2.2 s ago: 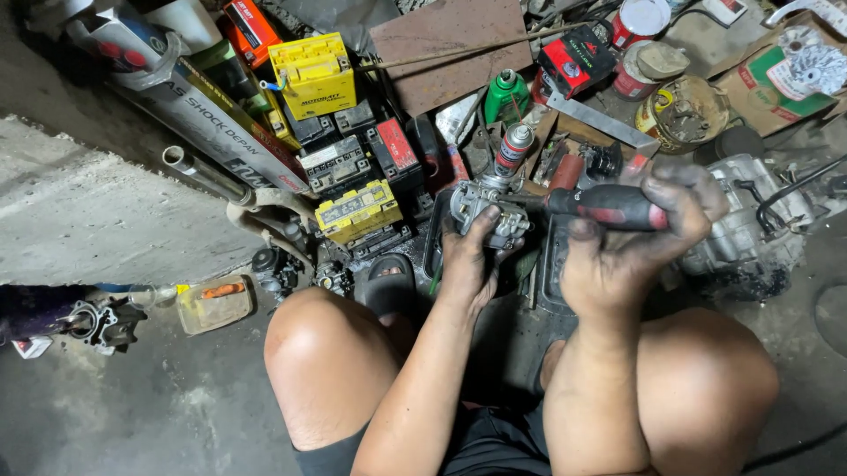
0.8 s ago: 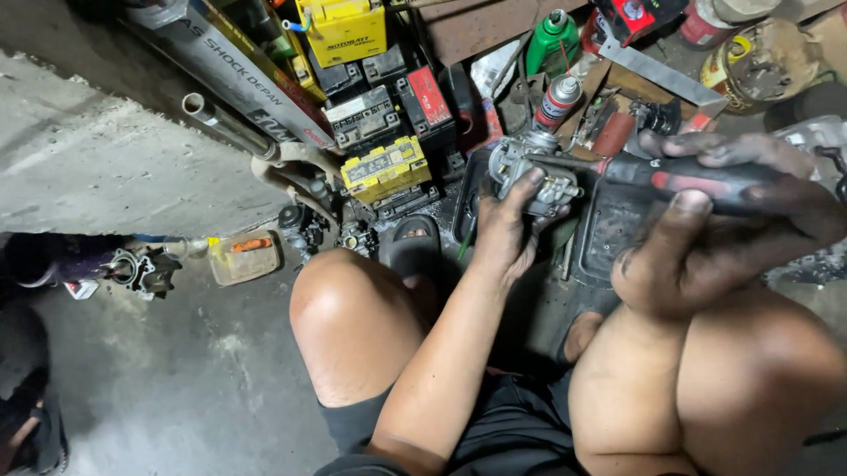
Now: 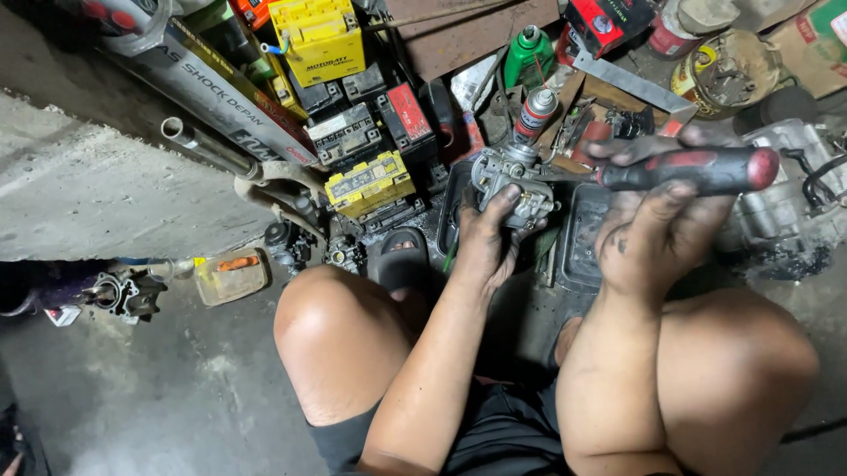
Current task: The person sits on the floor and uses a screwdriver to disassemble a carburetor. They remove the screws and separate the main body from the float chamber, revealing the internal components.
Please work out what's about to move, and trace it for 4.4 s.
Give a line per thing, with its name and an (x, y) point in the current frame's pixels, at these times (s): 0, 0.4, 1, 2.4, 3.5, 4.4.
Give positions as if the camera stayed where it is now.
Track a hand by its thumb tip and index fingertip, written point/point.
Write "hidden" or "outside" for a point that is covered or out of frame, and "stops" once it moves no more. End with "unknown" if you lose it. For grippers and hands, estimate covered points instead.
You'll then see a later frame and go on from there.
metal carburetor body: (500, 180) (499, 180) (496, 173) (435, 156) (482, 160) (548, 163)
metal float chamber bowl: (528, 206) (530, 208) (514, 199) (454, 178) (490, 186) (554, 184)
black and red screwdriver: (682, 172) (703, 166) (606, 145) (558, 143) (601, 146) (671, 168)
left hand: (515, 188)/(507, 171) (540, 183)/(479, 169) (570, 218)/(502, 172) (448, 164)/(408, 174) (466, 164)/(483, 166) (539, 161)/(547, 159)
right hand: (689, 181)/(696, 137) (603, 163)/(647, 151) (549, 178)/(577, 178) (524, 186)/(538, 179) (545, 175)/(563, 171) (614, 204)/(630, 203)

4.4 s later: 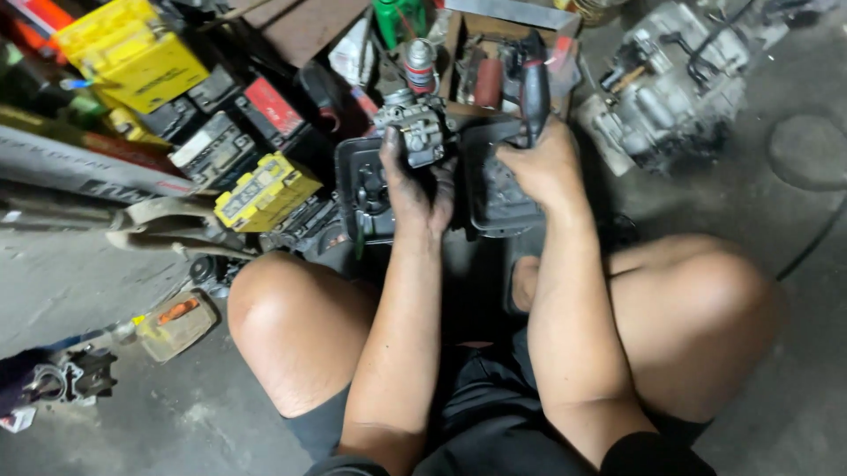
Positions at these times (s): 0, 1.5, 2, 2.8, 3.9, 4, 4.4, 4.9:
metal carburetor body: (408, 122) (412, 136) (382, 145) (353, 155) (347, 157) (347, 155) stops
metal float chamber bowl: (422, 141) (430, 151) (403, 157) (375, 166) (370, 165) (370, 165) stops
black and red screwdriver: (533, 90) (567, 113) (509, 112) (448, 136) (343, 184) (359, 174) (354, 174) (375, 170)
left hand: (392, 123)/(410, 117) (403, 128)/(421, 125) (373, 129)/(399, 139) (342, 143)/(360, 136) (337, 146)/(356, 146) stops
right hand: (493, 143)/(509, 136) (513, 132)/(504, 132) (463, 143)/(452, 136) (410, 175)/(491, 86) (352, 207)/(387, 166) (371, 185)/(400, 158) (369, 180)/(390, 160) (393, 192)/(392, 158)

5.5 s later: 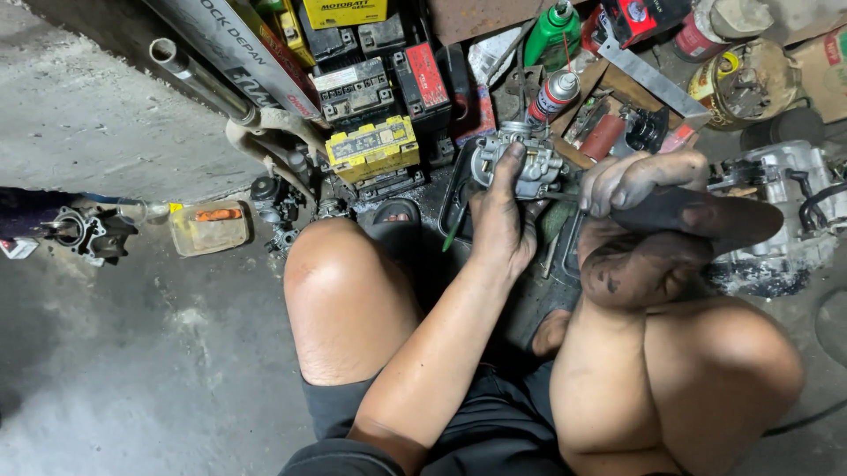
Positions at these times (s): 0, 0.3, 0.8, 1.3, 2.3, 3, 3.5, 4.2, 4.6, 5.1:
black and red screwdriver: (660, 210) (658, 214) (663, 218) (641, 196) (644, 193) (658, 187) (659, 194) (658, 195) (662, 194) (658, 179)
left hand: (520, 147)/(518, 144) (530, 135)/(515, 156) (535, 136)/(504, 156) (527, 146)/(531, 145) (520, 143)/(524, 145) (514, 140)/(519, 147) (509, 138)/(506, 134) (515, 139)/(520, 141) (509, 137)/(514, 139) (506, 138)/(512, 141)
right hand: (690, 258)/(639, 197) (681, 253)/(628, 199) (674, 224)/(616, 189) (717, 206)/(696, 185) (658, 185)/(702, 175) (641, 192)/(708, 176) (613, 194)/(710, 161) (611, 199)/(730, 172) (649, 218)/(746, 164) (642, 202)/(759, 144)

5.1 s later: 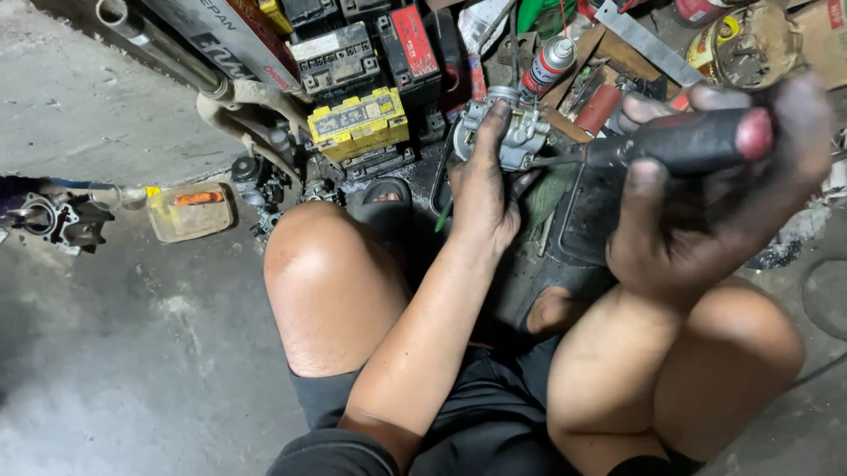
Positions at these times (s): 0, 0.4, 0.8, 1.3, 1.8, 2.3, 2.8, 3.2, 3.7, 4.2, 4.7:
black and red screwdriver: (679, 145) (684, 147) (653, 171) (659, 167) (662, 147) (699, 135) (704, 127) (740, 135) (606, 116) (575, 122) (604, 120)
right hand: (659, 172)/(800, 101) (646, 168)/(801, 103) (614, 190)/(724, 146) (604, 186)/(737, 134) (623, 178)/(746, 127) (670, 158)/(711, 86) (601, 141)/(611, 125) (660, 142)/(658, 124) (532, 162)/(580, 117) (526, 157)/(571, 125) (542, 156)/(572, 138)

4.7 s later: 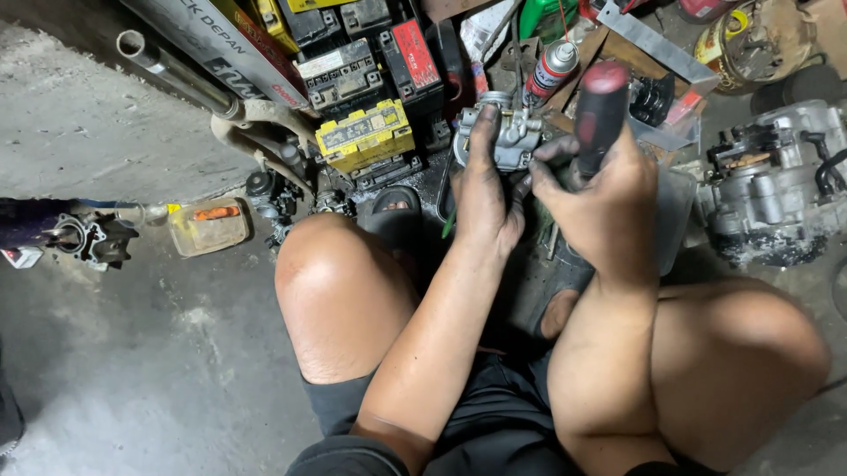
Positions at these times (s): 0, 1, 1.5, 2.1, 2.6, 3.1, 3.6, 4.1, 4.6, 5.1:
metal carburetor body: (492, 127) (571, 137) (600, 146) (610, 152) (582, 141) (571, 132) (555, 128) (534, 113) (512, 106) (494, 98)
metal float chamber bowl: (513, 144) (574, 161) (600, 165) (609, 168) (585, 162) (575, 155) (560, 153) (551, 150) (532, 141) (510, 135)
black and red screwdriver: (597, 123) (737, 127) (703, 152) (721, 158) (591, 167) (595, 160) hidden hidden hidden hidden
left hand: (491, 109)/(506, 113) (554, 129)/(575, 131) (590, 136)/(602, 134) (606, 135)/(617, 139) (573, 128)/(589, 126) (570, 118)/(562, 130) (544, 126)/(551, 125) (523, 119)/(519, 110) (483, 103)/(485, 107) (471, 96)/(477, 109)
right hand: (538, 161)/(567, 142) (648, 162)/(690, 155) (642, 180)/(679, 167) (698, 167)/(701, 162) (579, 199)/(597, 187) (588, 185)/(607, 168) (614, 182)/(632, 179) (546, 181)/(580, 112) (521, 172)/(540, 107) (497, 159)/(521, 117)

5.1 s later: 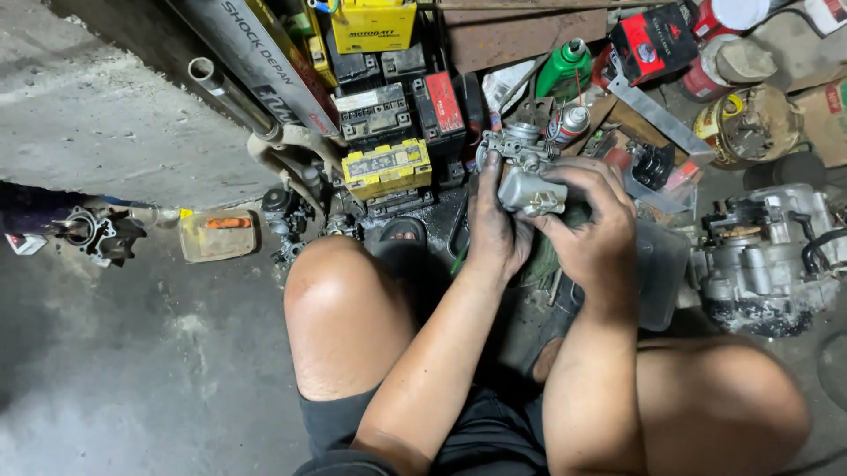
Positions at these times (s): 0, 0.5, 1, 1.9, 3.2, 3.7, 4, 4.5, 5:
metal carburetor body: (516, 156) (524, 173) (534, 177) (518, 179) (538, 183) (521, 180) (510, 177) (506, 178) (504, 169)
metal float chamber bowl: (532, 193) (582, 190) (643, 189) (633, 195) (623, 193) (604, 192) (593, 190) (599, 184) (557, 199)
left hand: (496, 152)/(499, 163) (505, 147)/(515, 151) (511, 157)/(525, 156) (487, 158)/(517, 154) (507, 156)/(547, 148) (486, 148)/(530, 148) (481, 155)/(518, 153) (486, 159)/(505, 156) (497, 164)/(510, 160)
right hand: (517, 213)/(544, 178) (561, 211)/(595, 175) (666, 189)/(647, 178) (697, 187)/(641, 169) (691, 188)/(631, 149) (671, 187)/(609, 150) (654, 186)/(597, 152) (630, 203)/(633, 147) (512, 213)/(572, 176)

